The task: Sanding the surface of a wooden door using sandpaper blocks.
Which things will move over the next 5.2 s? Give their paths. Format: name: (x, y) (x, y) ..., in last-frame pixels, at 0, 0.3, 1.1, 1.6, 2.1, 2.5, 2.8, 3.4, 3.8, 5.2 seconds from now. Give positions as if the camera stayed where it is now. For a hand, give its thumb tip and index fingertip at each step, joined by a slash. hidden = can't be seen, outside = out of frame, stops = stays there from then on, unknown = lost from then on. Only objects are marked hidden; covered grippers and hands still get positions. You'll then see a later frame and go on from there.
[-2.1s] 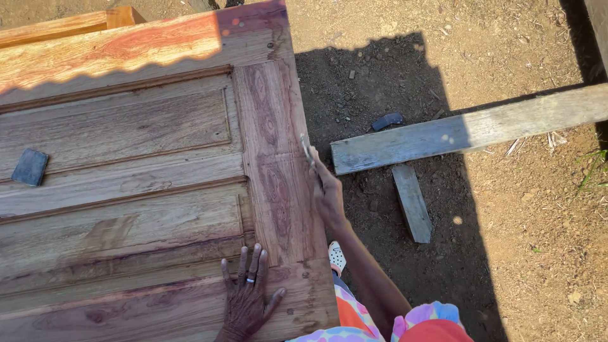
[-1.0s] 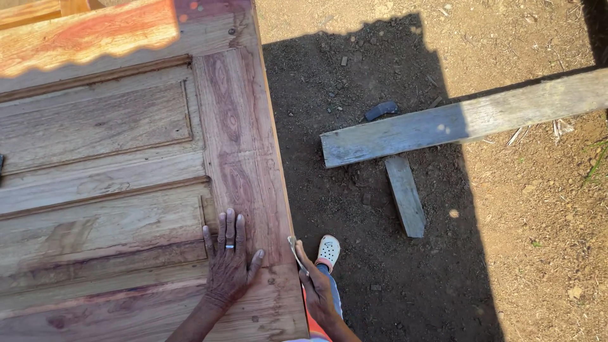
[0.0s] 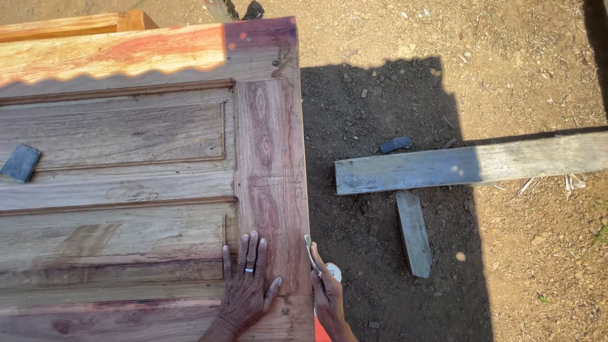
dark gray sandpaper block: (312, 253) (314, 134) (313, 148) (308, 253) (314, 134) (302, 272) (300, 176) (303, 269) (300, 150) (300, 184)
left hand: (281, 279)/(260, 241) (284, 274)/(265, 236) (284, 275)/(263, 237) (284, 276)/(262, 239) (286, 272)/(262, 236) (279, 269)/(261, 236) (279, 266)/(261, 234) (279, 269)/(260, 237) (282, 265)/(263, 232) (236, 324)/(210, 293)
right hand: (314, 271)/(315, 246) (313, 146)/(311, 133) (314, 166)/(317, 152) (310, 264)/(309, 238) (312, 145)/(312, 133) (298, 284)/(295, 258) (304, 192)/(293, 169) (301, 276)/(299, 252) (308, 166)/(294, 144) (305, 215)/(308, 193)

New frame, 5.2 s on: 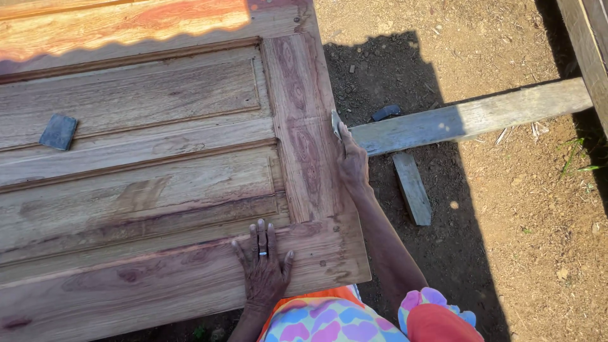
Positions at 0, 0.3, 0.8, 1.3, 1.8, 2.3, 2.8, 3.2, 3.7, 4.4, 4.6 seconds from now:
dark gray sandpaper block: (337, 126) (360, 243) (347, 166) (346, 211) (339, 216) (339, 241) (335, 167) (337, 130) (335, 109) (341, 204) (339, 165)
left hand: (292, 253)/(267, 225) (289, 249)/(264, 222) (287, 246)/(262, 219) (290, 245)/(264, 219) (265, 272)/(241, 241) (224, 284)/(204, 254) (230, 286)/(209, 256) (234, 287)/(215, 260) (229, 283)/(213, 257) (224, 278)/(208, 254) (230, 280)/(214, 255)
right hand: (343, 154)/(344, 134) (358, 258)/(361, 237) (353, 176)/(354, 156) (336, 221)/(347, 200) (320, 225)/(336, 201) (312, 261)/(339, 224) (311, 185)/(333, 151) (311, 147)/(334, 114) (313, 114)/(334, 87) (319, 221)/(338, 188) (318, 181)/(335, 148)

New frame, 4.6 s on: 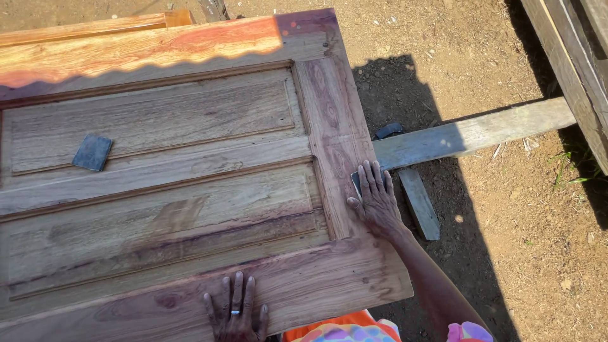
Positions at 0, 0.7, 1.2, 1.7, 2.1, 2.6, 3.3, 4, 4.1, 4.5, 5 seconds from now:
dark gray sandpaper block: (368, 182) (355, 104) (375, 236) (370, 196) (363, 141) (356, 101) (362, 245) (329, 148) (327, 131) (324, 104) (355, 263)
right hand: (348, 199)/(362, 166) (336, 113)/(351, 89) (354, 255)/(369, 219) (352, 216)/(363, 181) (345, 159)/(356, 125) (335, 113)/(352, 87) (342, 274)/(351, 230) (310, 169)/(320, 133) (306, 152)/(317, 117) (300, 122)/(319, 93) (336, 298)/(344, 249)

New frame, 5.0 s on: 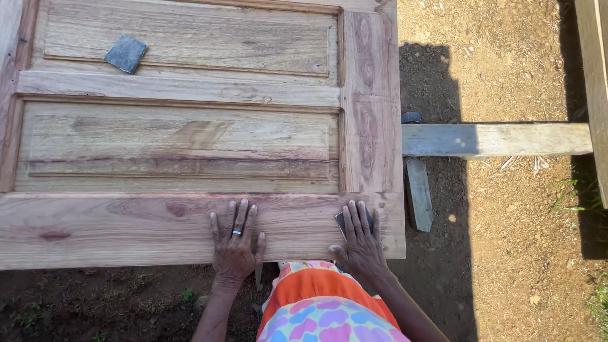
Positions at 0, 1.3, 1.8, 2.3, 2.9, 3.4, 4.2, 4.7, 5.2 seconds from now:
dark gray sandpaper block: (354, 222) (369, 57) (366, 223) (356, 131) (360, 55) (368, 194) (360, 95) (363, 47) (364, 209)
right hand: (329, 249)/(348, 208) (343, 64)/(368, 42) (338, 242)/(362, 205) (331, 148)/(352, 115) (334, 66)/(355, 40) (341, 216)/(362, 179) (334, 111)/(354, 80) (336, 56)/(359, 32) (339, 235)/(360, 195)

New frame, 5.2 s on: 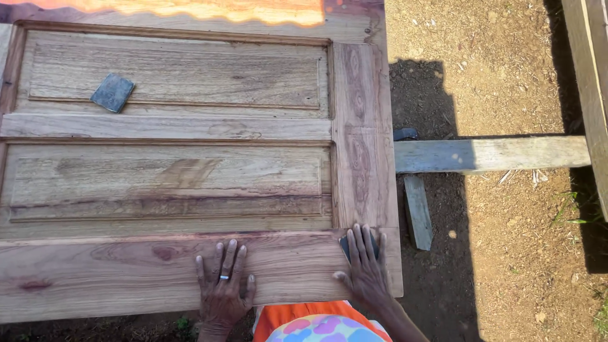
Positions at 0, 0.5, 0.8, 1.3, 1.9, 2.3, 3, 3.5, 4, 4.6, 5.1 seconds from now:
dark gray sandpaper block: (358, 247) (355, 181) (357, 127) (361, 74) (378, 239) (378, 147) (380, 75) (377, 249) (381, 166) (382, 83) (378, 187)
right hand: (333, 276)/(354, 232) (330, 205)/(349, 166) (331, 145)/(352, 111) (336, 82)/(360, 58) (349, 259)/(373, 221) (354, 164)/(375, 132) (355, 82)/(378, 58) (352, 275)/(369, 230) (359, 187)/(377, 152) (363, 91)/(379, 66) (354, 209)/(373, 171)

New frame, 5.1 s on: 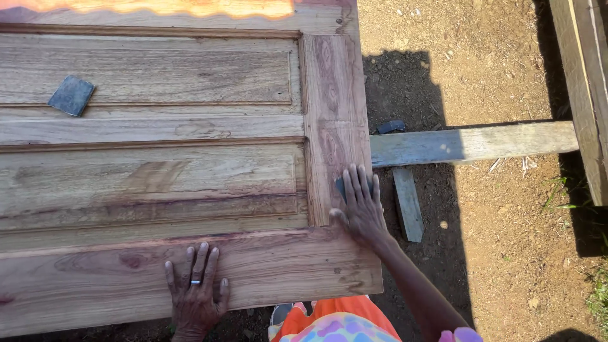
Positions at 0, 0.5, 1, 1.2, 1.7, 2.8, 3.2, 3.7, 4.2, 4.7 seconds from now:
dark gray sandpaper block: (353, 187) (357, 194) (353, 100) (351, 71) (334, 189) (318, 195) (303, 235) (368, 226) (303, 252) (248, 258)
left hand: (224, 278)/(214, 249) (225, 279)/(214, 251) (228, 279)/(217, 250) (229, 278)/(217, 251) (228, 273)/(213, 244) (227, 266)/(212, 239) (222, 274)/(194, 246) (210, 264)/(187, 241) (185, 278)/(173, 248) (184, 282)/(175, 248)
right hand: (330, 211)/(349, 171) (337, 218)/(350, 179) (333, 117)/(349, 85) (328, 84)/(350, 55) (310, 216)/(327, 173) (290, 217)/(314, 177) (270, 263)/(297, 220) (340, 232)/(365, 207) (275, 273)/(292, 238) (222, 296)/(242, 245)

